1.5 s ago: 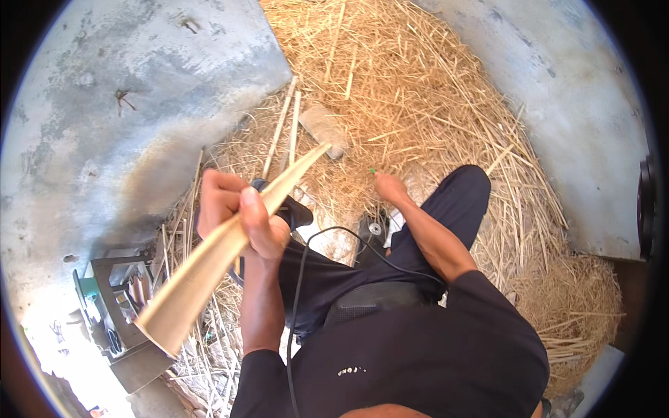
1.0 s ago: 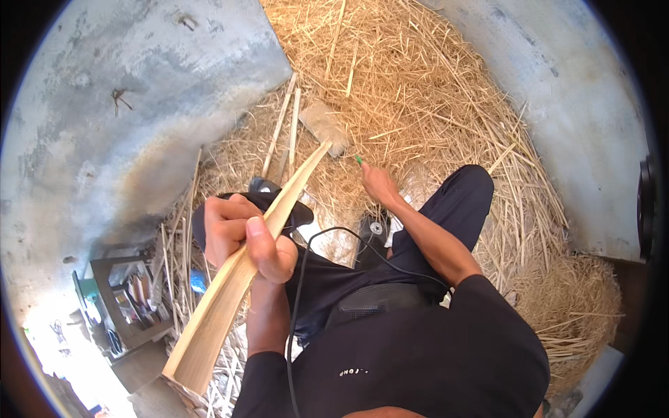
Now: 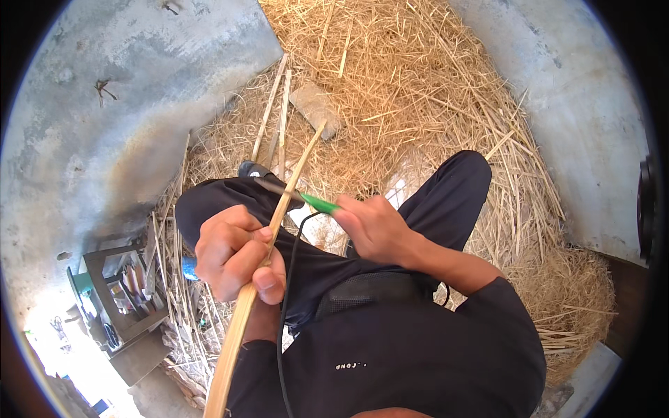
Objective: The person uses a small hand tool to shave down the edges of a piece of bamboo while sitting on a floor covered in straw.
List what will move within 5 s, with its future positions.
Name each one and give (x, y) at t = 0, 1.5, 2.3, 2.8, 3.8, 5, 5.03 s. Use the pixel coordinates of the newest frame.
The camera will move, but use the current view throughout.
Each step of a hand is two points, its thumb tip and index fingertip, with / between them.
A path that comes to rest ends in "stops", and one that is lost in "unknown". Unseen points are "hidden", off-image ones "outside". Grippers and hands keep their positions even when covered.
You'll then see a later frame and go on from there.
green-handled knife: (307, 199) (319, 166) (325, 151) (308, 179) (340, 162) (350, 154) (348, 152)
left hand: (265, 279)/(263, 239) (276, 280)/(271, 242) (233, 248)/(241, 241) (271, 263)/(272, 245) (269, 264)/(267, 241) (266, 223)/(268, 223) (263, 224)/(265, 227)
right hand: (338, 214)/(346, 220) (338, 187)/(341, 194) (342, 159)/(345, 181) (330, 170)/(336, 183) (359, 161)/(367, 183) (358, 152)/(364, 166) (359, 157)/(364, 171)

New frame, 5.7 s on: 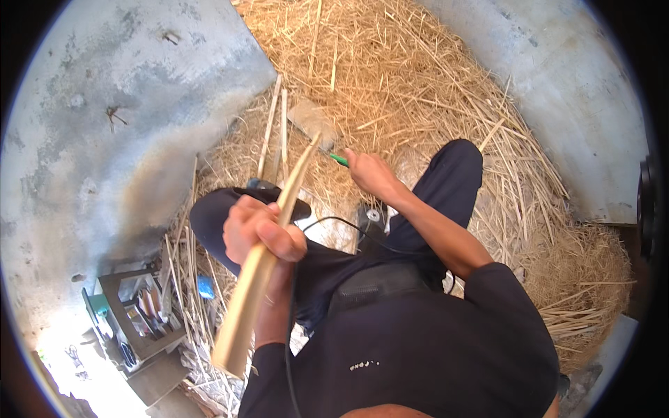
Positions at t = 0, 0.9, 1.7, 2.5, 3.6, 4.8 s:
long bamboo strip: (282, 212) (289, 214) (278, 214) (291, 207) (300, 203) (292, 205)
green-handled knife: (334, 157) (314, 158) (333, 165) (298, 177) (312, 173) (318, 148)
left hand: (261, 215)/(265, 226) (281, 225)/(281, 221) (261, 233)/(265, 229) (283, 248)/(282, 228) (288, 239)/(288, 225) (276, 232)/(282, 224)
right hand: (342, 156)/(349, 163) (335, 157)/(342, 170) (345, 166)/(348, 181) (326, 160)/(341, 184) (333, 163)/(339, 177) (331, 145)/(334, 160)

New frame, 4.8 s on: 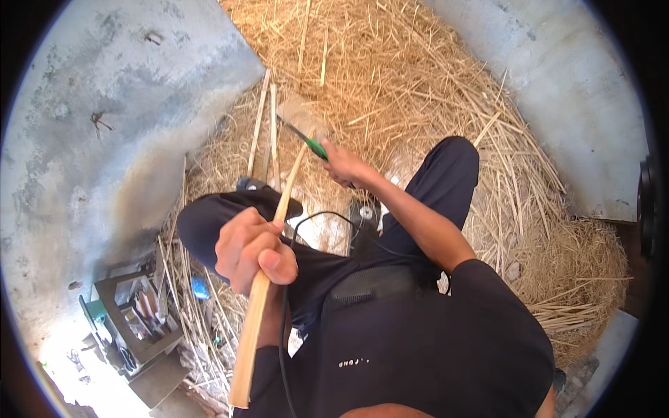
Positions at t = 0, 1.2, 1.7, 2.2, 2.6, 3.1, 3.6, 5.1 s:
long bamboo strip: (279, 217) (273, 218) (288, 219) (264, 209) (190, 209) (175, 159) (207, 200) (245, 203)
green-handled knife: (310, 143) (318, 147) (317, 147) (317, 141) (316, 137) (306, 112) (321, 139) (345, 146)
left hand: (262, 250)/(269, 236) (255, 253)/(265, 235) (287, 248)/(289, 229) (237, 233)/(250, 223) (191, 162)/(218, 173) (182, 114)/(212, 131) (218, 149)/(237, 159) (220, 210)/(237, 208)
right hand: (323, 141)/(327, 156) (328, 143)/(329, 163) (322, 149)/(330, 160) (312, 152)/(318, 156) (325, 138)/(322, 153) (314, 128)/(317, 127) (331, 143)/(324, 154) (350, 143)/(354, 159)

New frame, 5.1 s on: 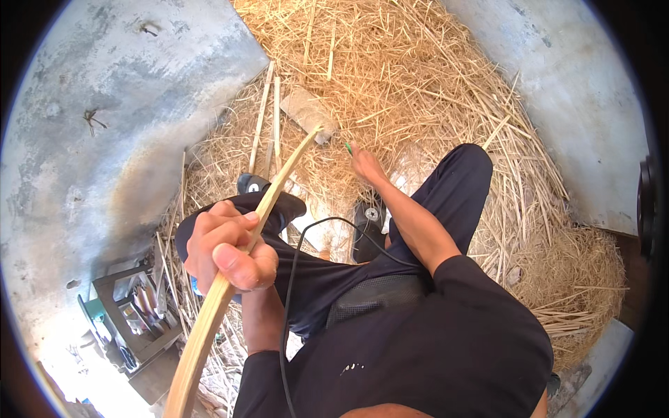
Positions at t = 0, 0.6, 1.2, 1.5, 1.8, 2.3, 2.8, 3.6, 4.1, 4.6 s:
long bamboo strip: (251, 230) (235, 234) (237, 238) (245, 216) (234, 227) (242, 237) (230, 248) (249, 247) (245, 251) (242, 255)
green-handled knife: (347, 146) (344, 153) (297, 134) (315, 129) (319, 149) (321, 152) (309, 148) (317, 149) (312, 143) (322, 141)
left hand: (225, 242)/(242, 233) (197, 246)/(220, 247) (200, 238)/(224, 247) (202, 234)/(228, 244) (191, 207)/(222, 228) (206, 234)/(227, 246) (197, 241)/(221, 250) (219, 258)/(234, 238) (218, 262)/(233, 242) (208, 259)/(223, 250)
right hand: (353, 144)/(356, 159) (350, 154)/(350, 154) (310, 134)/(315, 154) (322, 135)/(336, 156) (328, 144)/(335, 171) (325, 145)/(340, 164) (313, 151)/(325, 159) (322, 146)/(336, 163) (318, 142)/(337, 166) (327, 125)/(332, 153)

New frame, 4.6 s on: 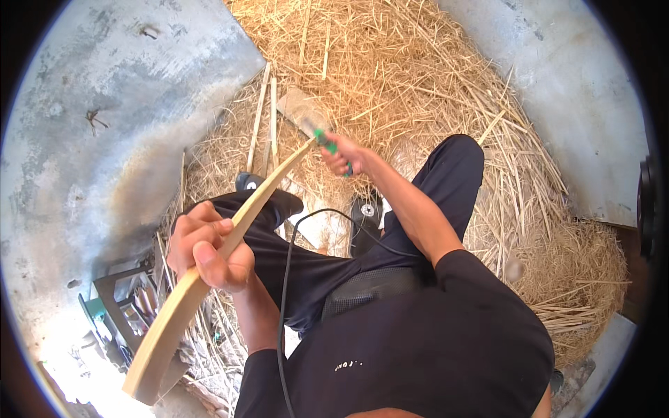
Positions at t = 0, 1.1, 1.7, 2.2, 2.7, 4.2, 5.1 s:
long bamboo strip: (234, 234) (217, 238) (223, 234) (244, 235) (248, 226) (267, 224) (234, 247)
green-handled knife: (319, 136) (331, 136) (317, 129) (298, 131) (309, 127) (320, 178) (330, 159)
left hand: (201, 235)/(217, 230) (185, 237)/(204, 243) (191, 240)/(207, 237) (238, 273)/(238, 250) (252, 313)/(246, 242) (270, 294)/(253, 278) (277, 243)/(241, 218)
right hand: (324, 121)/(329, 147) (337, 139)/(350, 149) (324, 135)/(334, 153) (309, 139)/(313, 149) (319, 136)/(326, 150) (340, 192)/(341, 189) (339, 177)/(346, 182)

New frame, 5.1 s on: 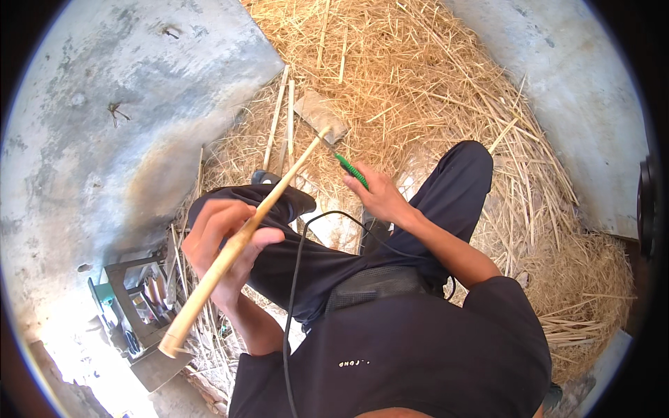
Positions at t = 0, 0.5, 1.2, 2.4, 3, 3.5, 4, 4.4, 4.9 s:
long bamboo strip: (245, 234) (269, 235) (247, 230) (261, 222) (262, 223) (260, 227) (259, 231) (253, 229) (251, 230)
green-handled knife: (341, 160) (321, 177) (302, 179) (310, 179) (307, 171) (329, 150) (362, 139) (331, 145) (311, 151)
left hand: (285, 232)/(252, 207) (248, 226)/(262, 235) (225, 218)/(241, 240) (227, 208)/(250, 218) (222, 208)/(247, 221) (221, 215)/(241, 223) (225, 222)/(245, 239) (218, 221)/(239, 232) (217, 223)/(238, 236)
right hand: (349, 177)/(356, 182) (335, 185)/(347, 199) (324, 181)/(338, 196) (325, 175)/(339, 203) (324, 170)/(330, 188) (341, 145)/(350, 174) (363, 141)/(365, 148) (333, 150)/(339, 156) (333, 158)/(331, 151)

